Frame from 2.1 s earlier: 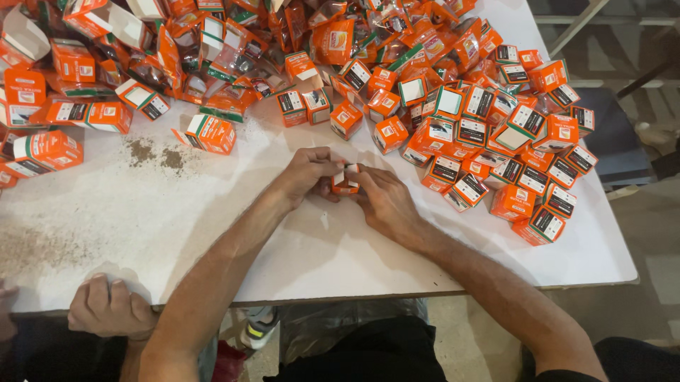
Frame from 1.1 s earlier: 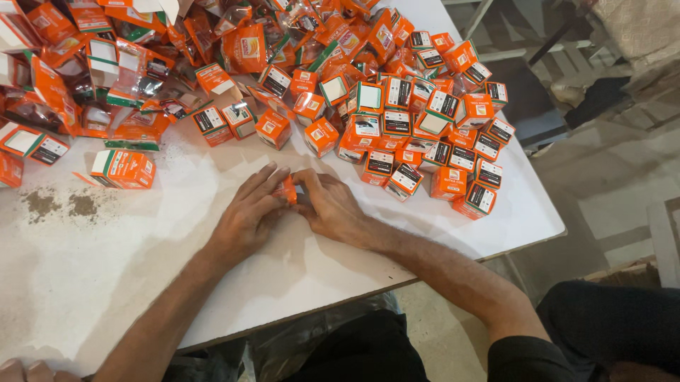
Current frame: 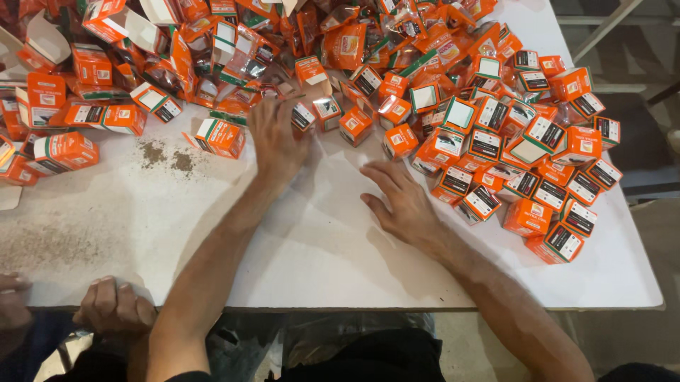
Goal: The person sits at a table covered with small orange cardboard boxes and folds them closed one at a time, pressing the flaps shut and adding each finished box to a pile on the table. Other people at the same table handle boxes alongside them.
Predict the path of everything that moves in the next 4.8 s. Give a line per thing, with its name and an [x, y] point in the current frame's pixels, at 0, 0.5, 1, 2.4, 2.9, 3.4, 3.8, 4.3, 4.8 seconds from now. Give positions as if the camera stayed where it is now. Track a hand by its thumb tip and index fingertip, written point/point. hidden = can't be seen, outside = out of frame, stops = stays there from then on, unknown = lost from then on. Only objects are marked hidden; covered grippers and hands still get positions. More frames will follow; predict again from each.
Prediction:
small orange cardboard box: [301, 116] hidden hidden [403, 171] stops
small orange cardboard box: [311, 74] [311, 74] hidden [336, 197] [344, 199] [338, 198] [348, 186] [350, 191] [346, 192]
orange and green plastic packet: hidden hidden hidden [298, 156] [337, 207] [345, 209] [351, 190] [353, 194] [348, 192]
left hand: [309, 132]/[296, 101] [310, 136]/[307, 111] [324, 70]/[322, 50] [302, 156]/[297, 136] [330, 214]/[327, 205] [342, 219]/[347, 196] [351, 191]/[347, 171] [346, 179]/[342, 171] [349, 189]/[346, 180]
right hand: [363, 198]/[364, 167] [380, 181]/[379, 158] [356, 208]/[358, 166] [334, 223]/[351, 181] [341, 223]/[345, 183] [344, 223]/[347, 182] [344, 219]/[351, 176] [346, 220]/[353, 176] [352, 218]/[360, 176]

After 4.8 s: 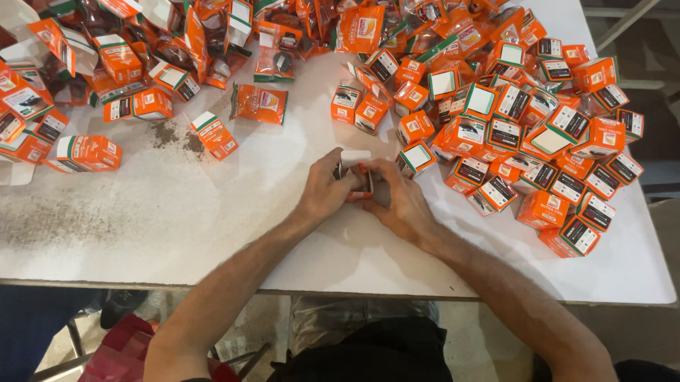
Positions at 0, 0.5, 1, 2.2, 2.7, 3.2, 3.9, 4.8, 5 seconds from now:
small orange cardboard box: [357, 178] [357, 184] [360, 188] [387, 158] [394, 134] stops
small orange cardboard box: hidden hidden hidden hidden [344, 191] [360, 179] [370, 188] [355, 172] [353, 174]
orange and green plastic packet: [259, 104] [259, 104] [259, 104] [259, 104] [259, 104] [286, 105] [362, 178] [354, 176] hidden
left hand: [360, 176]/[357, 167] [352, 172]/[357, 170] [356, 205]/[363, 179] [302, 171]/[295, 148] [341, 218]/[329, 172] [281, 122]/[276, 95] [361, 192]/[371, 170] [353, 164]/[355, 156] [348, 165]/[353, 155]
right hand: [362, 205]/[371, 163] [359, 206]/[363, 174] [369, 208]/[378, 179] [384, 172]/[391, 139] [357, 203]/[358, 153] [365, 198]/[373, 158] [381, 199]/[371, 165] [361, 199]/[375, 154] [362, 200]/[360, 161]

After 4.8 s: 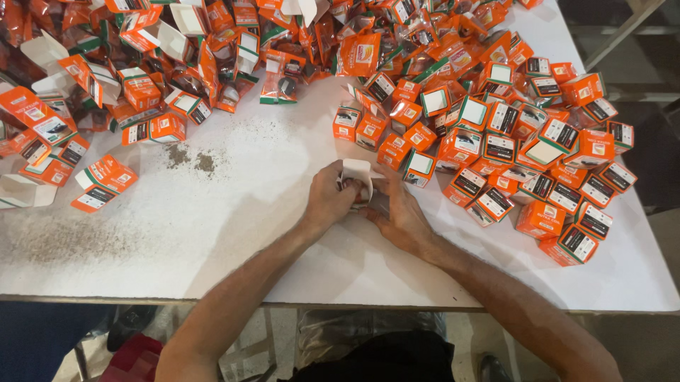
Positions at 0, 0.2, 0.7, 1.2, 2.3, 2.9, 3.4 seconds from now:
small orange cardboard box: [357, 187] [355, 188] [357, 190] [361, 192] [421, 122] stops
flattened orange cardboard box: [368, 102] [368, 102] [368, 102] [368, 102] [364, 104] [386, 209] [397, 195]
left hand: [355, 180]/[356, 172] [350, 181]/[355, 172] [353, 184]/[354, 173] [360, 207]/[359, 197] [351, 106]/[365, 85] [375, 176]/[385, 167] [378, 197]/[389, 188]
right hand: [363, 214]/[376, 170] [364, 214]/[361, 176] [362, 213]/[367, 193] [367, 216]/[375, 186] [383, 184]/[385, 150] [378, 192]/[386, 154] [381, 228]/[383, 158]

